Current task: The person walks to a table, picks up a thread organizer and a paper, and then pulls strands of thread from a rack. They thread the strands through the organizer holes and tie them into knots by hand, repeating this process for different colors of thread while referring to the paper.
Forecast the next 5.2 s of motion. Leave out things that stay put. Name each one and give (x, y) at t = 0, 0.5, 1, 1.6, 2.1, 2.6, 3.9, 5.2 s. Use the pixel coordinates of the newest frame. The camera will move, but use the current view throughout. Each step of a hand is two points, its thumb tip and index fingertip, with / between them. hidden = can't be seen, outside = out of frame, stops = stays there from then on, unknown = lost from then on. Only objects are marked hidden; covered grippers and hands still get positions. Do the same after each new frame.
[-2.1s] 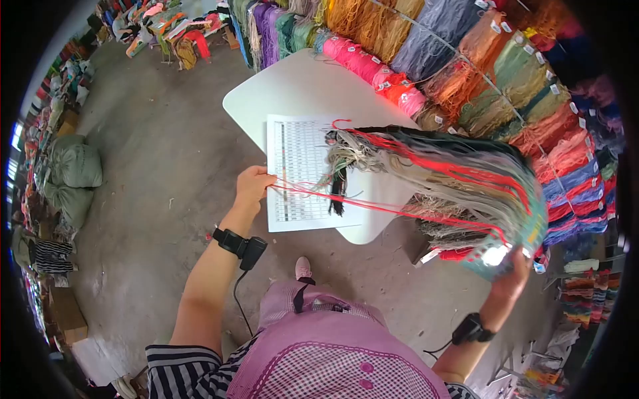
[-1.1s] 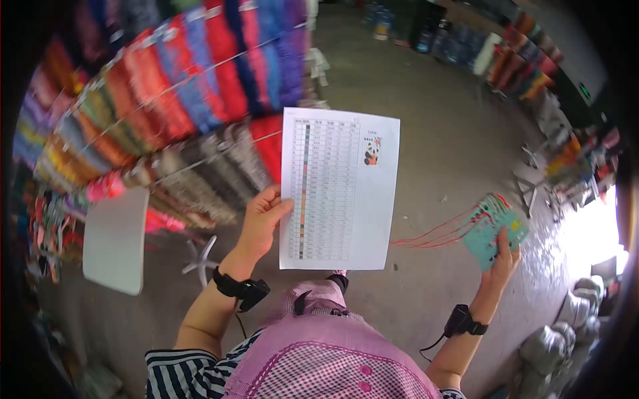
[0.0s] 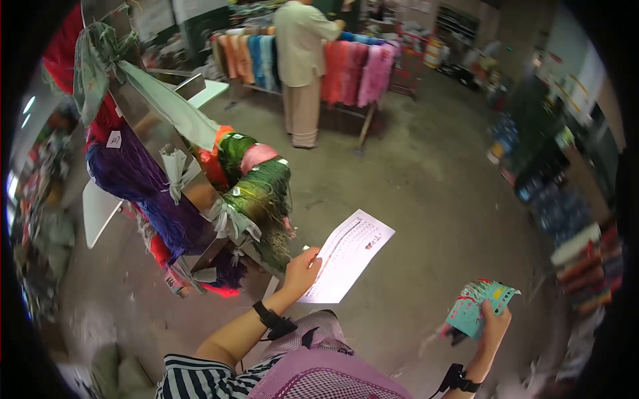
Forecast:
printed color chart paper: (344, 255) (344, 180) (308, 122) (215, 114) (196, 151) (196, 134) stops
teal thread organizer with threads: (481, 307) (447, 154) (356, 73) (226, 22) (197, 101) (199, 105) stops
light yellow thread strand: hidden hidden hidden hidden hidden hidden (111, 25) (149, 43)
left hand: (319, 260)/(320, 253) (326, 183)/(324, 178) (294, 129)/(291, 128) (224, 112)/(217, 116) (206, 140)/(197, 149) (217, 119)/(211, 122) outside/(132, 10) (165, 13)/(164, 19)
right hand: (486, 302)/(487, 298) (452, 146)/(451, 145) (357, 70)/(354, 70) (227, 24)/(222, 22) (200, 107)/(195, 113) (201, 109)/(196, 115) (196, 98)/(195, 98) (198, 59)/(198, 62)

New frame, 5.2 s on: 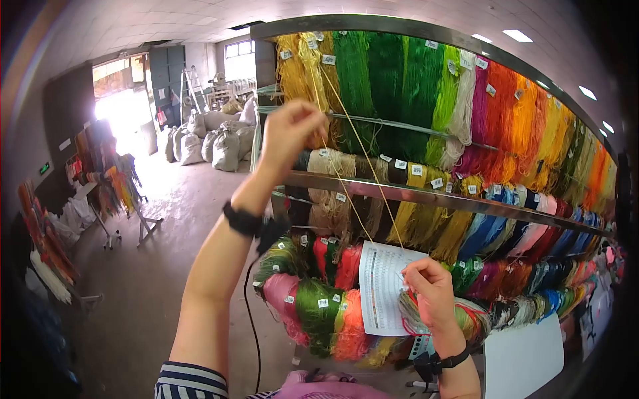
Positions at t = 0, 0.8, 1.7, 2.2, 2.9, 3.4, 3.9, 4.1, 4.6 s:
teal thread organizer with threads: (427, 334) (427, 334) (440, 322) (440, 320) (439, 316) (441, 320) (436, 315) (437, 317) (440, 322)
light yellow thread strand: (359, 140) (470, 238) (412, 340) (412, 340) (411, 344) (379, 310) (372, 318) stops
golden thread strand: hidden hidden hidden hidden hidden hidden hidden (278, 65) (264, 56)
left hand: (322, 114)/(324, 121) (394, 315)/(399, 306) (415, 347)/(419, 337) (415, 342)/(420, 339) (411, 349)/(421, 344) (339, 289)/(336, 292) (257, 87)/(249, 89) (273, 77)/(265, 80) (252, 65)/(258, 71)
right hand: (410, 270)/(407, 272) (509, 307)/(499, 314) (430, 339)/(430, 339) (424, 342)/(427, 340) (418, 347)/(426, 336) (416, 343)/(420, 333) (414, 334)/(419, 323) (409, 332)/(412, 323) (395, 327)/(396, 322)

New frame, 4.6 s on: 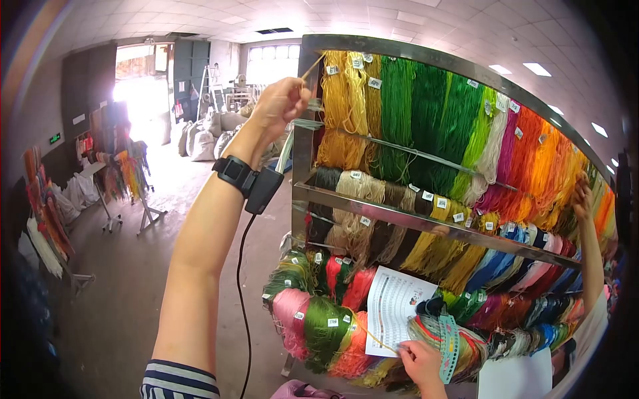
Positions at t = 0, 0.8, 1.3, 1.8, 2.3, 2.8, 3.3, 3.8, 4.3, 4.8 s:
golden thread strand: (312, 68) (372, 381) outside (430, 367) (431, 370) (426, 368) (386, 339) (384, 344) stops
golden thread strand: hidden hidden hidden hidden hidden hidden hidden hidden (319, 85) (378, 203)
left hand: (302, 76)/(306, 83) (354, 376)/(355, 377) (405, 374)/(405, 377) (428, 367)/(427, 365) (433, 363)/(434, 363) (428, 360)/(434, 366) (382, 314)/(376, 314) (319, 110)/(310, 104) (314, 104)/(318, 103) (390, 282)/(394, 280)
right hand: (402, 351)/(405, 346) (400, 368)/(395, 373) (437, 385)/(440, 388) (439, 368)/(440, 367) (433, 371)/(440, 364) (429, 375)/(441, 364) (428, 374)/(432, 357) (432, 357)/(440, 350) (428, 356)/(433, 351) (429, 321)/(424, 310)

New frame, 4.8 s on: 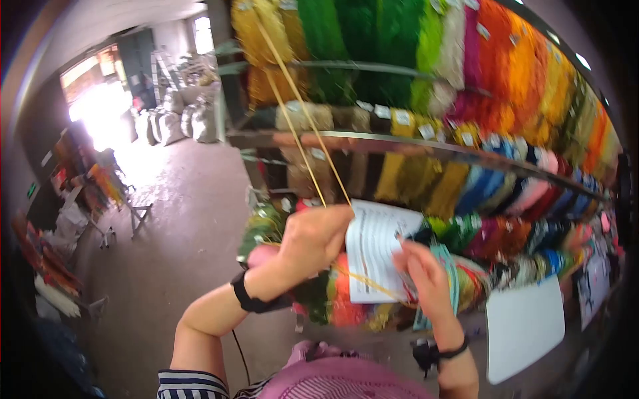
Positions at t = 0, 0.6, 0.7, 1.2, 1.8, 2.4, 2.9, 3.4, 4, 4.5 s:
golden thread strand: (310, 130) (514, 306) (505, 315) (439, 303) (442, 312) (438, 311) (436, 309) (430, 304) (367, 291) (372, 290)
left hand: (346, 221)/(350, 217) (373, 280)/(379, 279) (390, 290)/(394, 291) (439, 311)/(438, 307) (439, 308)/(440, 308) (436, 304)/(440, 303) (427, 296)/(432, 292) (434, 305)/(427, 299) (302, 257)/(302, 262) (317, 252)/(321, 255)
right hand: (410, 261)/(403, 247) (571, 293)/(571, 292) (585, 305)/(584, 305) (450, 306)/(451, 304) (440, 316)/(447, 309) (436, 318)/(443, 308) (436, 318)/(442, 309) (438, 311)/(442, 294) (455, 300)/(461, 282) (550, 133)/(547, 127)

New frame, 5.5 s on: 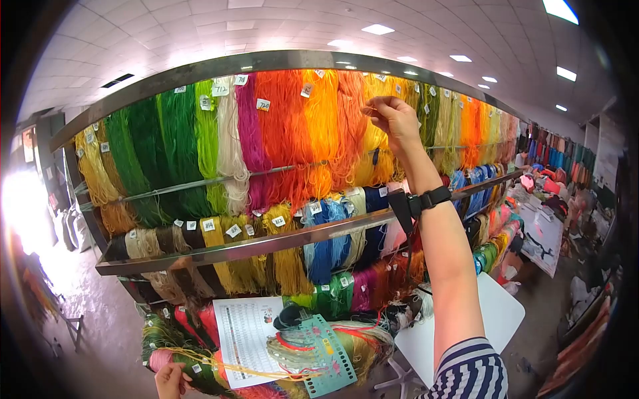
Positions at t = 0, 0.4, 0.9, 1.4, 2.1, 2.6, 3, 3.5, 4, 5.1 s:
light yellow thread strand: (252, 372) (248, 370) (277, 376) hidden hidden (252, 365) stops
golden thread strand: (256, 375) (252, 372) (280, 379) hidden hidden (255, 368) stops
golden thread strand: (262, 376) (258, 374) (284, 380) hidden hidden (260, 369) stops
peach orange thread strand: (363, 106) (358, 133) (355, 262) (345, 286) (313, 287) (295, 326) (249, 392) (297, 396) (313, 384) (302, 388)
left hand: (179, 367)/(184, 367) (187, 362)/(193, 364) (255, 376)/(263, 375) (340, 337)/(347, 331) (290, 348)/(295, 350) outside outside (298, 385)/(305, 382) (311, 385)/(314, 381) (299, 393)/(294, 397)
right hand: (375, 100)/(371, 101) (363, 149)/(358, 154) (357, 327)/(352, 329) (348, 342)/(346, 342) (383, 344)/(375, 346) (382, 351)/(378, 355) outside (322, 383)/(322, 378) (319, 387)/(318, 383) (320, 390)/(310, 376)

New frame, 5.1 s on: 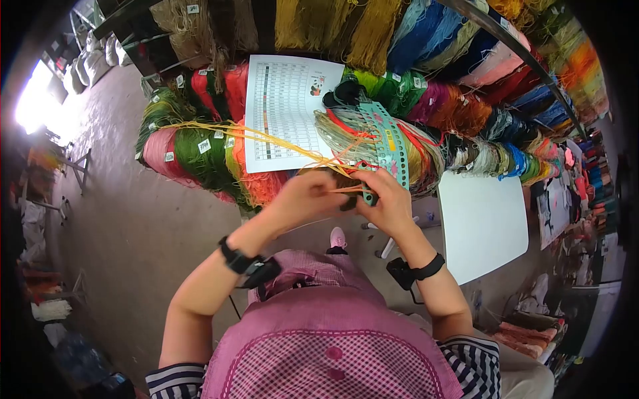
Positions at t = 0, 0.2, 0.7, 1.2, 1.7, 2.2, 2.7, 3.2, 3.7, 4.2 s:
peach orange thread strand: (344, 190) (281, 193) (249, 221) (281, 204) (280, 241) (307, 247) (373, 187) (375, 182) (374, 187) (358, 187)
left hand: (343, 196)/(333, 200) (205, 188)/(202, 202) (221, 192)/(266, 182) (260, 199)/(275, 195) (116, 249)/(116, 257) (266, 195)/(278, 201) (365, 184)/(373, 182) (366, 183)/(373, 182) (343, 182)/(350, 184) (343, 187)/(339, 197)
right hand: (360, 200)/(360, 175) (361, 198)/(356, 175) (262, 204)/(257, 200) (294, 211)/(292, 208) (407, 227)/(410, 231) (400, 194)/(399, 194) (379, 194)/(381, 191) (375, 195)/(383, 186) (369, 201)/(386, 182) (372, 200)/(370, 173)

